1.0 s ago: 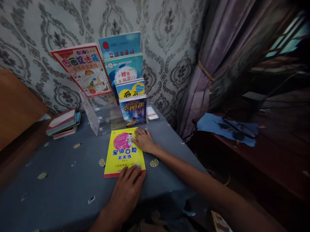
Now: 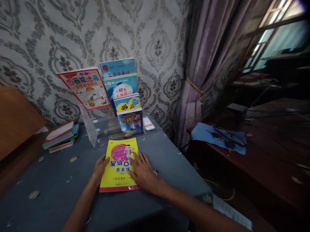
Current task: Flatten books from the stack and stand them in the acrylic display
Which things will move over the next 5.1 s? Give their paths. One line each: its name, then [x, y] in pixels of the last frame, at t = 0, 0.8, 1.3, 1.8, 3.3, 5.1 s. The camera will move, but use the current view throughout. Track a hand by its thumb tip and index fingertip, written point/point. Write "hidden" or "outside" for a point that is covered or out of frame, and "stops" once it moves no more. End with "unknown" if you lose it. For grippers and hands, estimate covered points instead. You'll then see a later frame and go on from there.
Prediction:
yellow math workbook: [121, 164] [115, 157] [111, 156] [113, 155] [72, 113] [72, 83]
left hand: [113, 157]/[110, 153] [101, 154]/[102, 148] [99, 157]/[100, 156] [99, 157]/[101, 157] [59, 116]/[58, 110] [63, 92]/[61, 86]
right hand: [128, 171]/[129, 158] [133, 149]/[132, 140] [131, 151]/[126, 145] [130, 154]/[127, 143] [94, 110]/[92, 104] [92, 83]/[93, 82]

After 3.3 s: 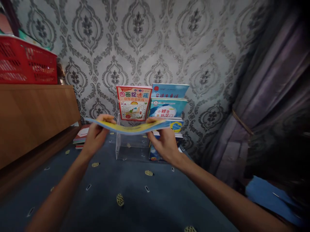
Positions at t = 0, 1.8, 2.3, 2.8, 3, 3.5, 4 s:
yellow math workbook: [129, 128] [131, 97] [132, 98] [132, 92] [133, 90] stops
left hand: [113, 125]/[113, 119] [118, 102]/[117, 96] [119, 103]/[118, 97] [119, 98]/[119, 93] [119, 96]/[119, 91] [119, 94]/[120, 89] [118, 97]/[118, 92]
right hand: [147, 129]/[147, 122] [148, 101]/[147, 100] [148, 102]/[148, 100] [147, 94]/[146, 93] [148, 92]/[148, 91] [151, 90]/[148, 85] [149, 91]/[146, 88]

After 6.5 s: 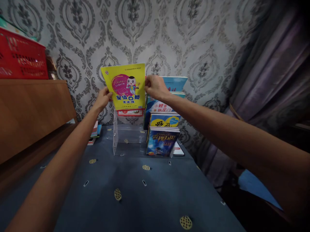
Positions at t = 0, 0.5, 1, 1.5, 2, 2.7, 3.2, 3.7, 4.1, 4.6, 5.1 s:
yellow math workbook: [126, 88] [129, 93] [129, 93] [130, 95] [131, 96] [131, 95] stops
black smartphone: [178, 150] [178, 150] [178, 150] [178, 150] [178, 150] [178, 150] [178, 150] [178, 150] [178, 150] [178, 147] [182, 156]
left hand: [114, 94]/[114, 91] [116, 95]/[115, 90] [114, 99]/[115, 94] [115, 102]/[117, 97] [119, 100]/[118, 95] [120, 100]/[120, 97] [116, 101]/[113, 98] [113, 147]/[111, 141] [111, 155]/[110, 151] [114, 156]/[113, 152] [114, 157]/[114, 152]
right hand: [144, 88]/[142, 86] [146, 91]/[145, 90] [145, 78]/[141, 69] [147, 76]/[142, 74] [148, 79]/[140, 77] [151, 78]/[143, 77] [152, 77]/[144, 71] [159, 169]/[152, 170] [179, 159]/[182, 151] [173, 152]/[183, 146] [180, 164]/[190, 156]

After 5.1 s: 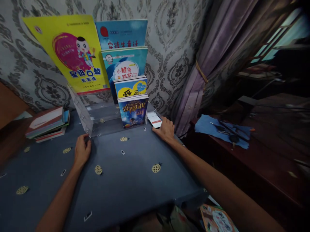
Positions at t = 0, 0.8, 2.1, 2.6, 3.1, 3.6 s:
black smartphone: [155, 120] [162, 140] [164, 142] stops
left hand: [89, 140]/[89, 135] [90, 141]/[89, 135] [56, 126]/[56, 123] [52, 123]/[53, 123] [55, 126]/[53, 124] [42, 130]/[47, 128]
right hand: [154, 127]/[162, 118] [162, 152]/[170, 140] [117, 168]/[110, 168] [118, 166]/[112, 166] stops

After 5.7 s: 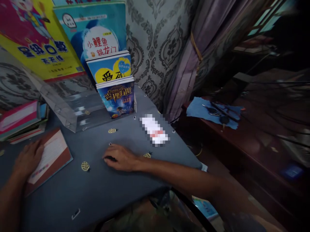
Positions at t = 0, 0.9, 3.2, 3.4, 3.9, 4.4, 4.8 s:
brown and white book: [46, 159] [75, 183] [102, 164] [101, 164] [105, 162] [106, 163] [107, 160]
left hand: [42, 146]/[38, 142] [71, 165]/[71, 148] [96, 147]/[92, 135] [93, 146]/[85, 143] [78, 164]/[76, 165] [86, 156]/[88, 146] [90, 153]/[92, 146]
right hand: [104, 160]/[103, 162] [103, 162]/[101, 161] [121, 179]/[113, 167] [125, 165]/[118, 161] [126, 146]/[118, 145] [102, 165]/[100, 151] [102, 165]/[100, 151]

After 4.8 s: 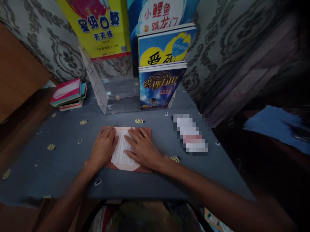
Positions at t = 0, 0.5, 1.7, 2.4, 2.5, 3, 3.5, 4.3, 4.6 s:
black smartphone: [190, 133] [190, 133] [192, 133] [189, 120] [188, 116] [186, 111] stops
brown and white book: [126, 149] [126, 149] [126, 149] [126, 149] [131, 147] [137, 149] [138, 148] [138, 146] [140, 147]
left hand: [117, 136]/[118, 130] [120, 137]/[122, 129] [128, 133]/[131, 125] [127, 133]/[132, 125] [127, 133]/[132, 125] [135, 132]/[140, 126] [136, 141]/[139, 130] [127, 129]/[129, 121] [128, 129]/[129, 122]
right hand: [125, 151]/[125, 137] [129, 148]/[129, 135] [186, 152]/[198, 135] [188, 133]/[203, 116] [186, 128]/[200, 113] [176, 126]/[180, 113] [149, 144]/[146, 133] [131, 130]/[129, 120] [137, 129]/[140, 116]

